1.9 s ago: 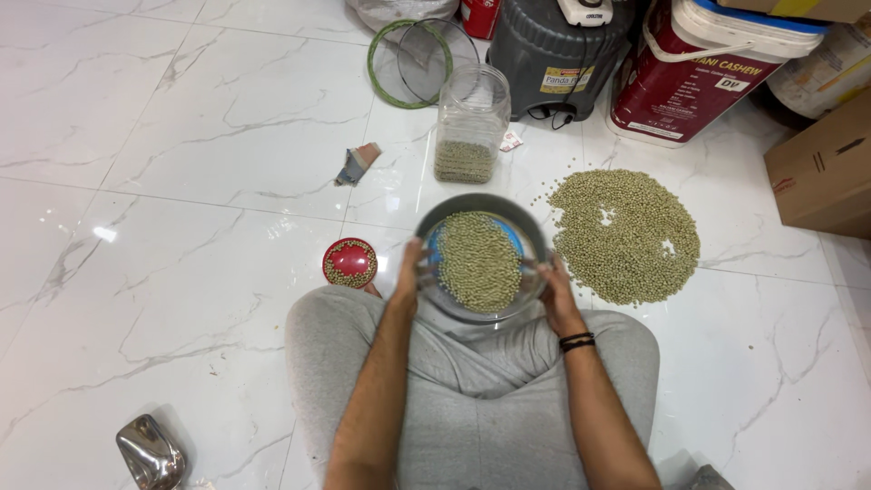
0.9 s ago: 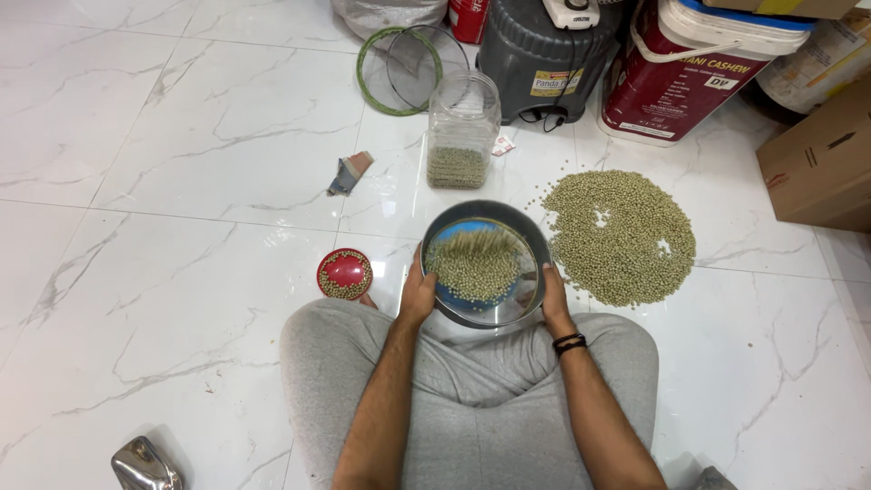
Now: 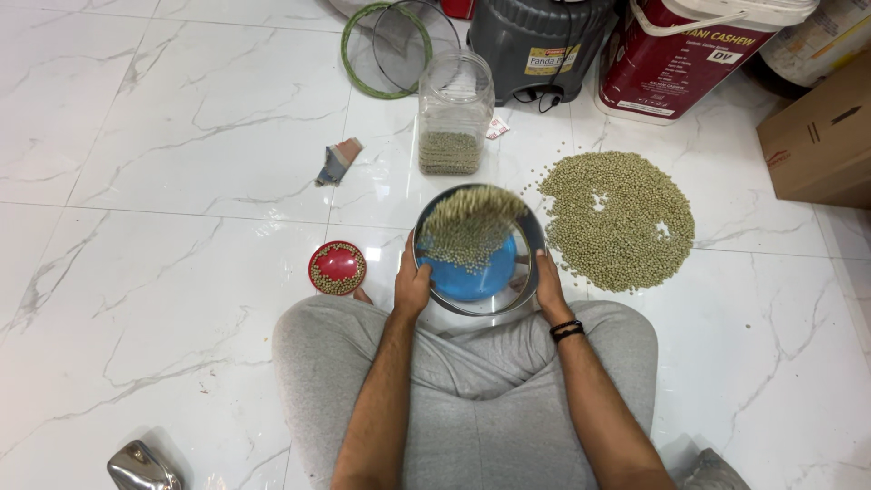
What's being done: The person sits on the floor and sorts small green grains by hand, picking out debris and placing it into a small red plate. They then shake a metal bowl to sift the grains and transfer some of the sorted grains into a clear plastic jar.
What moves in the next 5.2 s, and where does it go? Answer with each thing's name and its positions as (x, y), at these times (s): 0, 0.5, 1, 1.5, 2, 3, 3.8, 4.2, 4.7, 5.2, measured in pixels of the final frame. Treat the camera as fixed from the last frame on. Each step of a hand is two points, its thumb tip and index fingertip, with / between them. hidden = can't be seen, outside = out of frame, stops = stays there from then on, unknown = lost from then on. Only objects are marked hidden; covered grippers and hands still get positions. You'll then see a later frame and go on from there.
right hand: (542, 251)/(526, 252) (540, 252)/(531, 241) (555, 250)/(552, 236) (546, 246)/(545, 233) stops

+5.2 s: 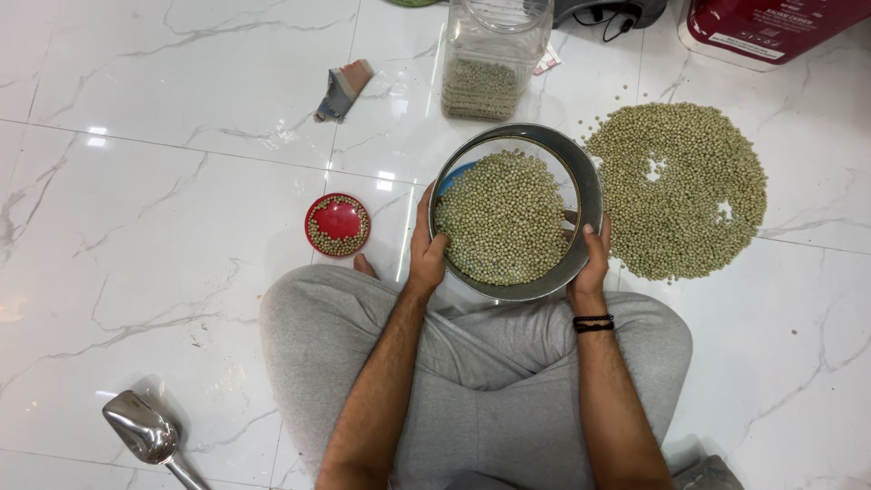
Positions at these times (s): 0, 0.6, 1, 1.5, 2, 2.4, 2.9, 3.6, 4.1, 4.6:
round metal sieve with green grains: (514, 212) (507, 212) (488, 208) (513, 205) (534, 212) (520, 211) (508, 206) (505, 210) (508, 204) (513, 206)
left hand: (445, 240)/(431, 184) (418, 203)/(424, 187) (400, 201)/(414, 192) (417, 204)/(423, 199) (430, 211)/(449, 203) (433, 209)/(440, 201) (439, 222)/(429, 185) (438, 223)/(427, 192) (440, 226)/(429, 190) (445, 216)/(434, 187)
right hand: (588, 226)/(589, 205) (580, 226)/(584, 205) (564, 223)/(561, 204) (595, 212)/(591, 192) (614, 209)/(585, 193) (601, 204)/(575, 194) (578, 224)/(591, 198) (571, 227)/(575, 198) (576, 222)/(588, 198) (582, 220)/(587, 199)

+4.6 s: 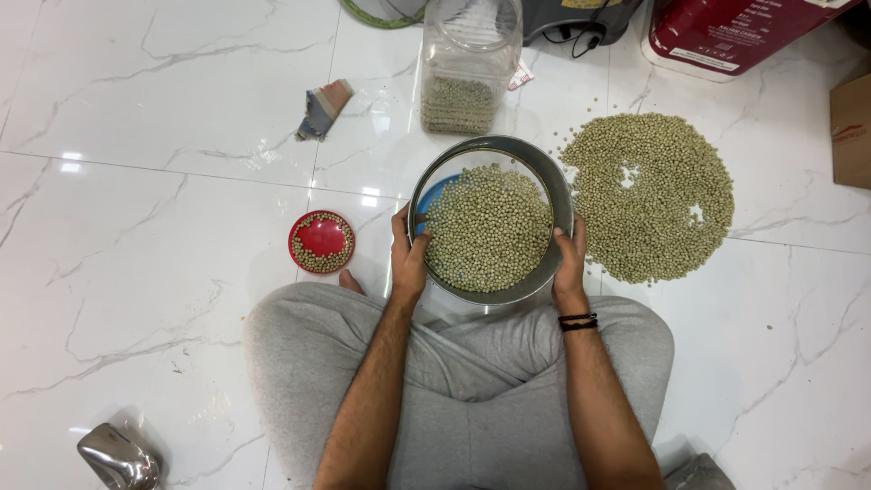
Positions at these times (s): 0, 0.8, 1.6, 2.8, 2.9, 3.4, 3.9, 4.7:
round metal sieve with green grains: (491, 220) (491, 221) (532, 218) (503, 220) (522, 222) (501, 218) (479, 228) (488, 216)
left hand: (426, 234)/(414, 206) (422, 229)/(412, 203) (430, 232)/(444, 214) (406, 232)/(422, 221) (422, 233)/(439, 220) (405, 226)/(424, 217) (409, 226)/(410, 214) (421, 247)/(405, 208)
right hand: (558, 231)/(562, 211) (558, 237)/(563, 213) (612, 226)/(590, 209) (581, 229)/(572, 210) (600, 230)/(576, 212) (571, 233)/(573, 215) (548, 238)/(546, 225) (559, 234)/(573, 216)

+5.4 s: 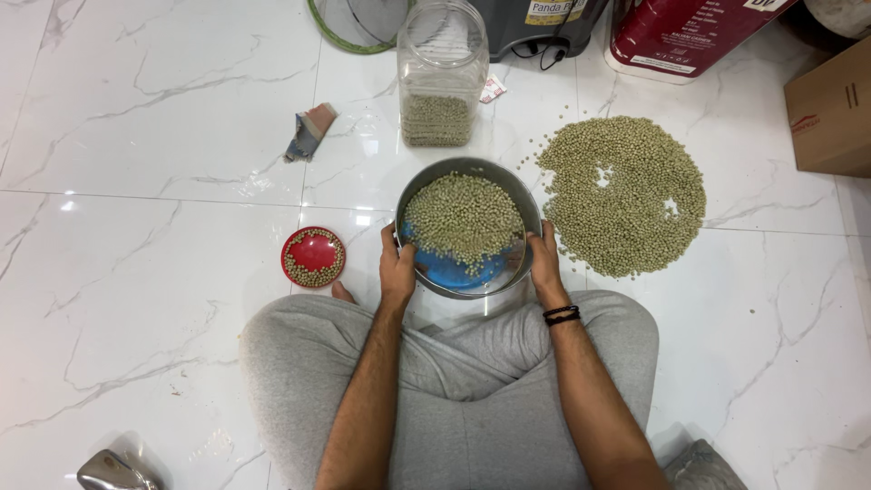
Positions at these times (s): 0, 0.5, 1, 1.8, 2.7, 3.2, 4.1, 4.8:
round metal sieve with green grains: (468, 227) (446, 225) (437, 225) (465, 212) (462, 228) (469, 215) stops
left hand: (410, 247)/(399, 224) (387, 228)/(376, 220) (351, 230)/(364, 220) (392, 231)/(384, 210) (404, 239)/(386, 220) (406, 241)/(387, 211) (403, 237)/(388, 202) (403, 227)/(388, 206)
right hand: (530, 232)/(528, 216) (514, 238)/(519, 221) (503, 238)/(507, 220) (528, 232)/(540, 201) (524, 236)/(521, 215) (535, 234)/(546, 209) (534, 231)/(540, 210) (535, 226)/(537, 207)

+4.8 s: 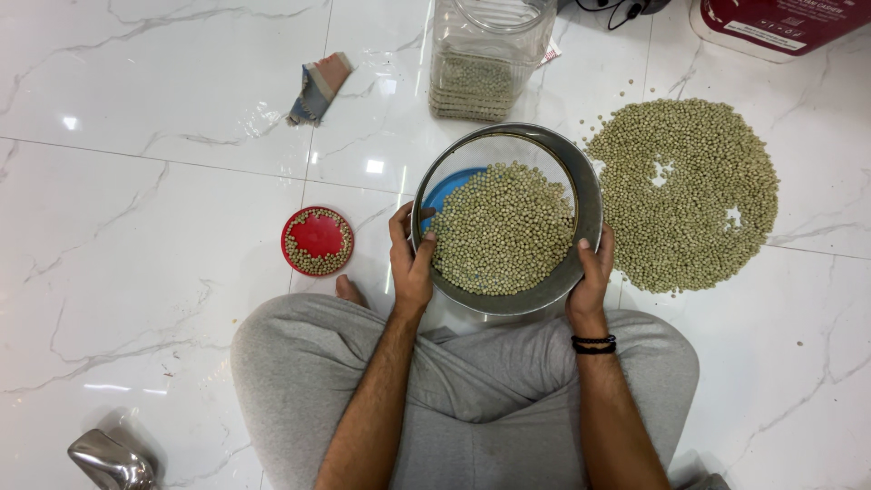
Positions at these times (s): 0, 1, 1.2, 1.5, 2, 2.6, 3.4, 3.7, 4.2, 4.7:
left hand: (431, 234)/(415, 205) (437, 250)/(414, 206) (433, 235)/(417, 214) (448, 243)/(427, 215) (410, 231)/(430, 215) (425, 240)/(410, 210) (426, 248)/(413, 212) (426, 266)/(405, 218) (438, 256)/(424, 216) (435, 259)/(423, 211)
right hand: (584, 242)/(589, 219) (593, 246)/(610, 219) (568, 239)/(573, 217) (590, 238)/(587, 221) (599, 224)/(577, 211) (569, 236)/(577, 210) (568, 244)/(569, 216) (579, 253)/(598, 217) (584, 238)/(590, 215) (586, 238)/(591, 223)

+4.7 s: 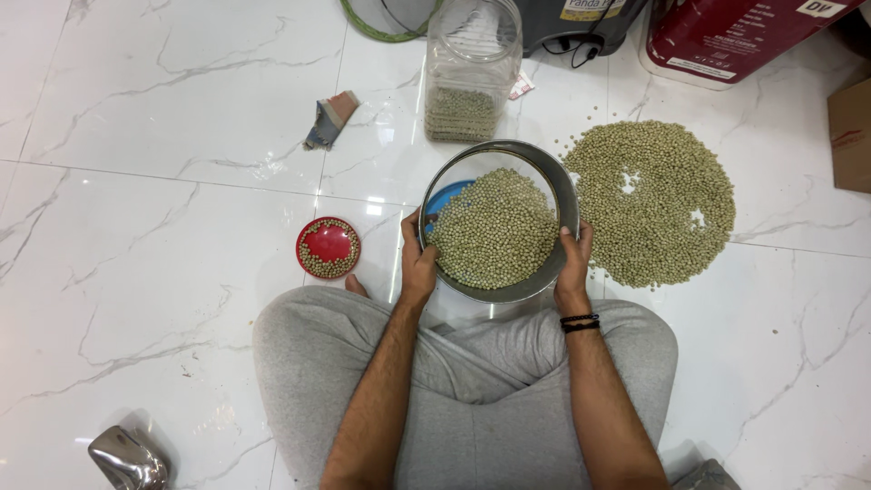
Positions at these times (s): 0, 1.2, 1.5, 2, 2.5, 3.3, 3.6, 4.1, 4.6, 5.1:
round metal sieve with green grains: (499, 220) (498, 219) (498, 219) (485, 217) (481, 217) (500, 209) (492, 221) (490, 217) (490, 216) (475, 214)
left hand: (433, 250)/(422, 209) (434, 249)/(422, 207) (435, 247)/(421, 206) (404, 217)/(408, 212) (409, 217)/(409, 213) (427, 231)/(413, 198) (431, 232)/(419, 216) (429, 228)/(419, 210) (427, 232)/(416, 211) (411, 216)/(407, 204)
right hand: (566, 231)/(569, 219) (565, 232)/(568, 219) (565, 231)/(569, 217) (556, 229)/(560, 218) (553, 233)/(555, 222) (563, 238)/(575, 215) (551, 237)/(553, 217) (551, 235)/(552, 217) stops

